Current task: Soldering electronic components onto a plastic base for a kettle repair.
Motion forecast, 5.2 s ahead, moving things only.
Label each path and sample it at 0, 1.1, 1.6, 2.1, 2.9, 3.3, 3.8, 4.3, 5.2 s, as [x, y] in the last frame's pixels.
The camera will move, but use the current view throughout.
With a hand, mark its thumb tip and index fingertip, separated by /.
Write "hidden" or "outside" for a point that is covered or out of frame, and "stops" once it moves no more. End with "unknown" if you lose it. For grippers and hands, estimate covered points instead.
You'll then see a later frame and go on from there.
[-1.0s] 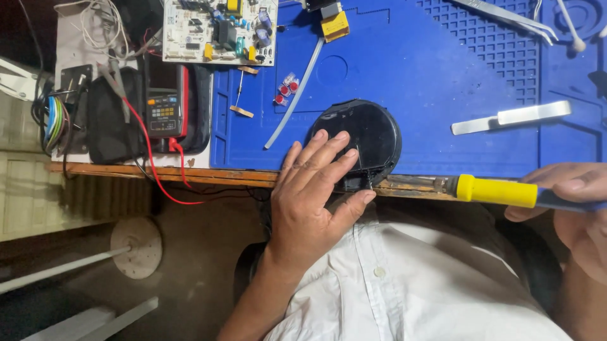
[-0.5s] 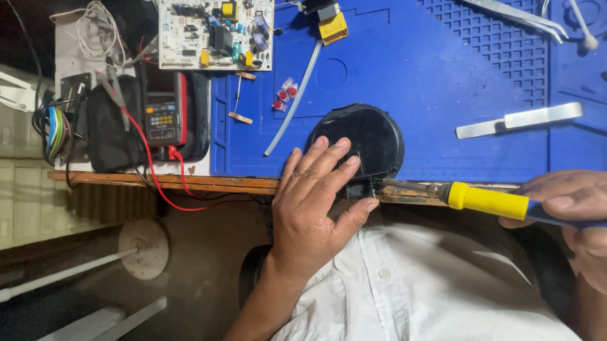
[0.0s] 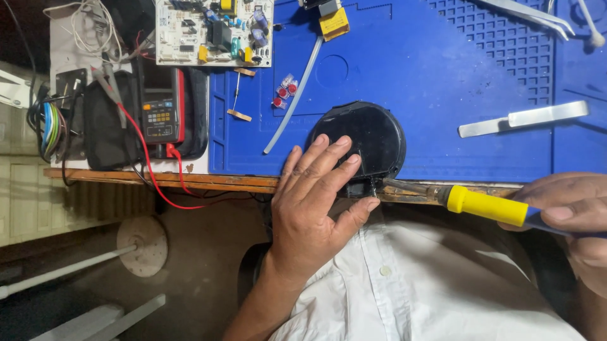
yellow and blue soldering iron: [487, 206] [489, 207] [492, 207] [496, 207] [496, 208] [513, 210] [520, 209] stops
right hand: [578, 235]/[550, 216] [594, 245]/[555, 216] [595, 245]/[556, 216] [586, 243]/[556, 211] [600, 249]/[559, 217] [565, 222]/[537, 213] [574, 218]/[538, 212] [571, 218]/[530, 210] [577, 213]/[533, 210]

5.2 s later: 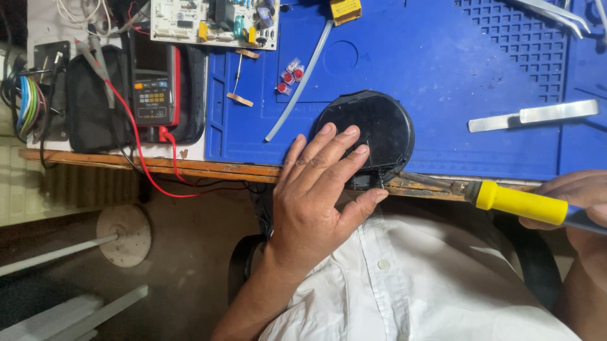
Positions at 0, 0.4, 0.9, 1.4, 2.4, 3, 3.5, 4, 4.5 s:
yellow and blue soldering iron: [520, 203] [532, 202] [533, 201] [548, 195] outside outside outside [605, 157] outside
left hand: [383, 187]/[365, 152] [383, 187]/[365, 152] [385, 193]/[366, 152] [380, 199]/[364, 152] [323, 205]/[326, 186] [310, 208]/[310, 188] [313, 209]/[312, 190] [326, 214]/[324, 196] [327, 209]/[321, 198]
right hand: [572, 210]/[529, 206] [541, 221]/[535, 208] [550, 221]/[537, 216] outside/[555, 210] outside outside outside outside outside

